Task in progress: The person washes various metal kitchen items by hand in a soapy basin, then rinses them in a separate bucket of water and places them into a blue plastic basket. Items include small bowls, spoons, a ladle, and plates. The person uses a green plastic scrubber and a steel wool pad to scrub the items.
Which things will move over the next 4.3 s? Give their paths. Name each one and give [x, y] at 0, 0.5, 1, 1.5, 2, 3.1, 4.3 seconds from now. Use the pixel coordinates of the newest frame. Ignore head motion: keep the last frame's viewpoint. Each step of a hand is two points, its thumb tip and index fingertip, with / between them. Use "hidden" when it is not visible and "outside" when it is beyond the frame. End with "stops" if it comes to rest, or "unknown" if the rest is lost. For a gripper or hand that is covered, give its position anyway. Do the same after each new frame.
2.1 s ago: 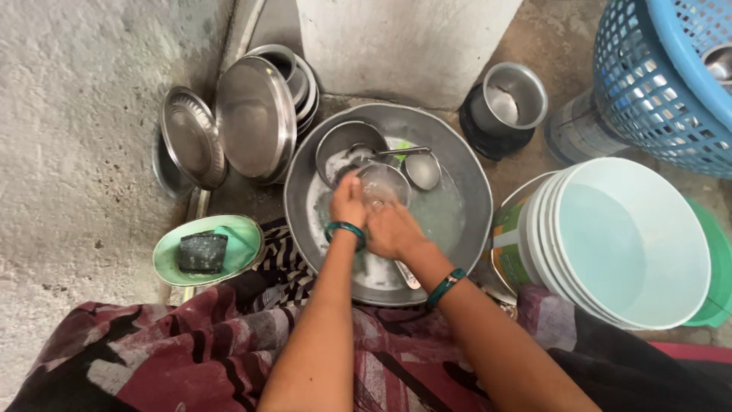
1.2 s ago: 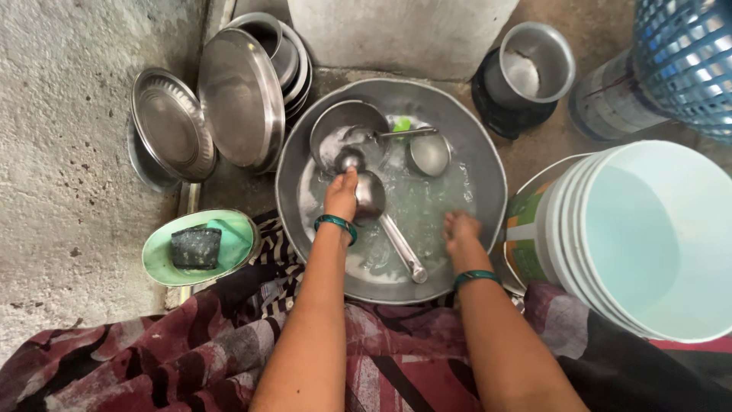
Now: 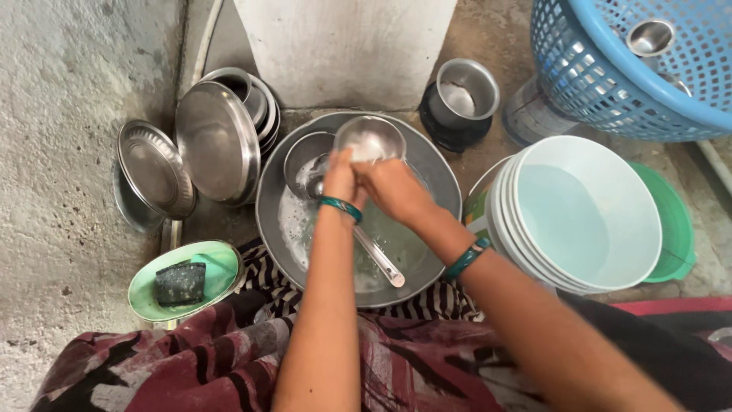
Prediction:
small steel bowl: [369, 142] [349, 158] [486, 122] [569, 203] [550, 199] hidden hidden
long-handled steel ladle: [361, 236] [361, 236] [361, 236] [361, 236] [361, 236] [368, 224] [403, 178]
left hand: [347, 140]/[351, 132] [329, 161]/[325, 140] [373, 136]/[395, 127] [361, 157]/[377, 148] [343, 166]/[354, 155] [360, 212]/[362, 219] [388, 186]/[389, 168]
right hand: [367, 182]/[355, 174] [367, 197]/[376, 180] [511, 85]/[510, 114] [534, 215]/[542, 212] [580, 176]/[569, 176] [567, 109]/[548, 106] [442, 159]/[420, 134]

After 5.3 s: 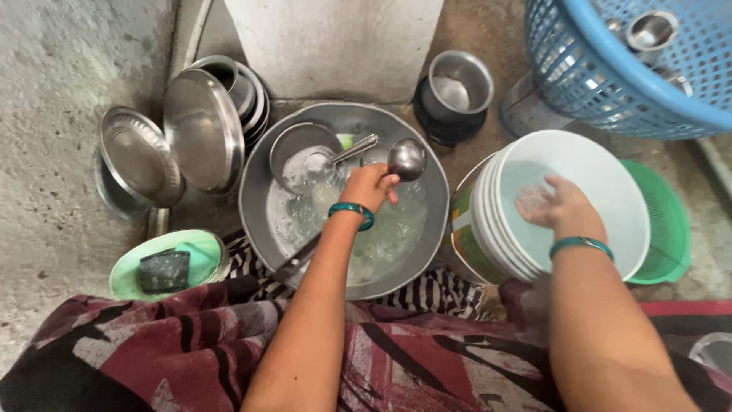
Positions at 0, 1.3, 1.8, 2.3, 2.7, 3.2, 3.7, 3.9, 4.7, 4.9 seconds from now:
long-handled steel ladle: [343, 213] [361, 210] [412, 160] [419, 149] [410, 149] [414, 139] [445, 117] [393, 116] [435, 113] [484, 120]
left hand: [395, 177]/[395, 180] [442, 166]/[428, 166] [420, 159]/[412, 154] [414, 156]/[413, 160] [399, 153]/[397, 157] [418, 142]/[421, 146] [351, 153]/[347, 148] [294, 129]/[306, 125] [317, 95]/[341, 103] [426, 82]/[423, 85]
right hand: [550, 177]/[540, 182] [451, 102]/[455, 117] [573, 184]/[551, 180] [452, 110]/[445, 123] [461, 108]/[461, 90] [473, 91]/[471, 73] [540, 77]/[540, 70] [484, 94]/[484, 86] [525, 125]/[525, 123] [561, 153]/[566, 142]

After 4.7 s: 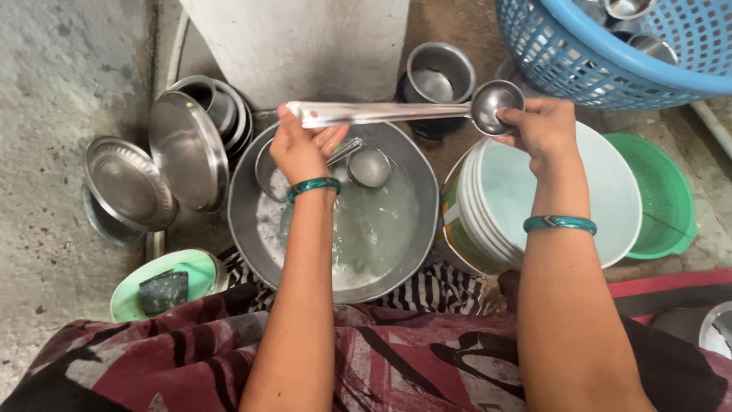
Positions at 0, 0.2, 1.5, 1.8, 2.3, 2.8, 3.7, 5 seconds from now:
long-handled steel ladle: [400, 112] [450, 113] [524, 166] [658, 81] outside hidden hidden hidden
small steel bowl: [369, 167] [369, 167] [369, 167] [369, 167] [369, 167] [369, 167] [365, 160] [351, 177]
left hand: [285, 106]/[312, 111] [388, 82]/[388, 84] [508, 161]/[510, 129] [420, 122]/[419, 109] [395, 138]/[400, 131] [386, 141]/[391, 135] [304, 205]/[304, 201] [324, 176]/[324, 171]
right hand: [501, 113]/[501, 110] [543, 136]/[547, 124] [538, 142]/[541, 130] outside outside [650, 45]/[676, 4] [359, 189]/[358, 163] [346, 210]/[343, 205]

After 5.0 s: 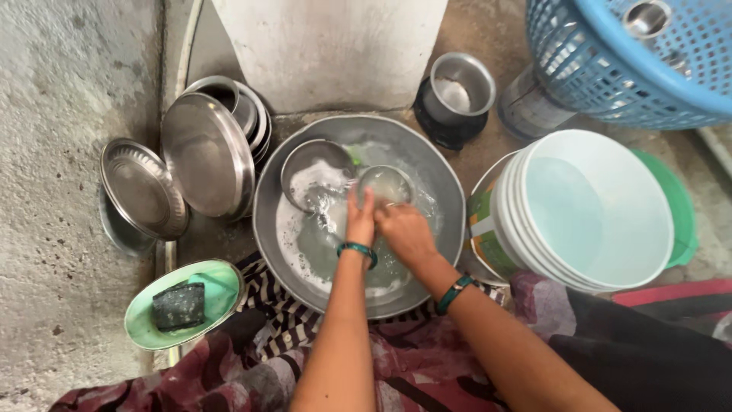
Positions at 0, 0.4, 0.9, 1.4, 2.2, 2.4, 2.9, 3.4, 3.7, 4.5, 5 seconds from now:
small steel bowl: [384, 189] [378, 181] [348, 204] [465, 169] [462, 140] [507, 136] [561, 187] [533, 214] [686, 88] hidden hidden
steel tea strainer: [365, 172] [365, 172] [365, 172] [365, 172] hidden hidden hidden hidden hidden hidden [364, 194]
left hand: [359, 188]/[356, 182] [351, 187]/[357, 178] [308, 183]/[351, 177] [442, 148]/[449, 153] [436, 133]/[437, 128] [464, 133]/[459, 143] [429, 160]/[430, 153] [447, 162]/[450, 157] [429, 160]/[432, 154] [374, 161]/[374, 153] [312, 194]/[313, 189]
right hand: [386, 223]/[382, 218] [379, 219]/[373, 209] [336, 199]/[341, 201] [562, 126]/[551, 132] [458, 108]/[455, 96] [515, 87]/[502, 104] [541, 178]/[545, 180] [547, 185]/[535, 187] outside/[712, 82] [577, 57]/[561, 46] [374, 214]/[376, 184]

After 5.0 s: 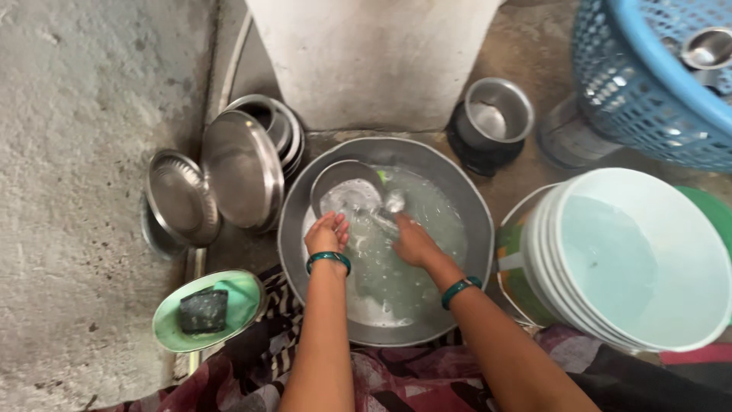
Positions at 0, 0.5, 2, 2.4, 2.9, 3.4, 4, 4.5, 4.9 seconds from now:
steel tea strainer: [383, 222] [350, 228] [344, 189] [397, 206] [375, 187] [672, 160] [556, 257] [699, 119] [727, 76]
left hand: [332, 218]/[333, 212] [330, 222]/[328, 219] [338, 189]/[351, 186] [381, 175]/[388, 186] [332, 165]/[348, 158] [455, 179]/[461, 187] [424, 189]/[433, 196] [392, 184]/[405, 189] [374, 187]/[386, 191]
right hand: [392, 242]/[396, 211] [361, 263]/[371, 258] [350, 203]/[347, 183] [401, 169]/[397, 177] [399, 209]/[402, 217] outside/[717, 186] [575, 262]/[566, 260] outside outside

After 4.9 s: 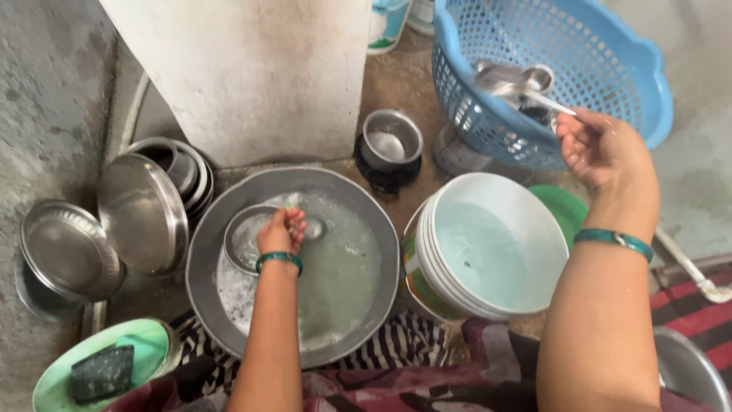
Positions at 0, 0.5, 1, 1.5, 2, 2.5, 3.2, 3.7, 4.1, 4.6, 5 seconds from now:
wide steel bowl: [253, 237] [253, 237] [253, 237] [260, 250] [274, 271] [275, 244] [282, 225] [332, 194] [356, 201] [349, 190] [321, 189]
left hand: [282, 209]/[295, 212] [264, 219]/[276, 220] [238, 240]/[248, 239] [217, 248]/[219, 245] [250, 252]/[252, 251] [232, 235]/[244, 239] [254, 219]/[260, 217] [313, 196]/[325, 188] [325, 202]/[317, 188] [307, 191]/[306, 187] [280, 194]/[279, 192]
right hand: [583, 116]/[572, 120] [512, 102]/[514, 94] [307, 222]/[300, 214] [249, 276]/[250, 270] [288, 263]/[281, 260] [356, 244]/[347, 245] [254, 205]/[255, 184] [374, 194]/[350, 186] [490, 229]/[479, 235] [326, 228]/[315, 217] [322, 254]/[312, 239]

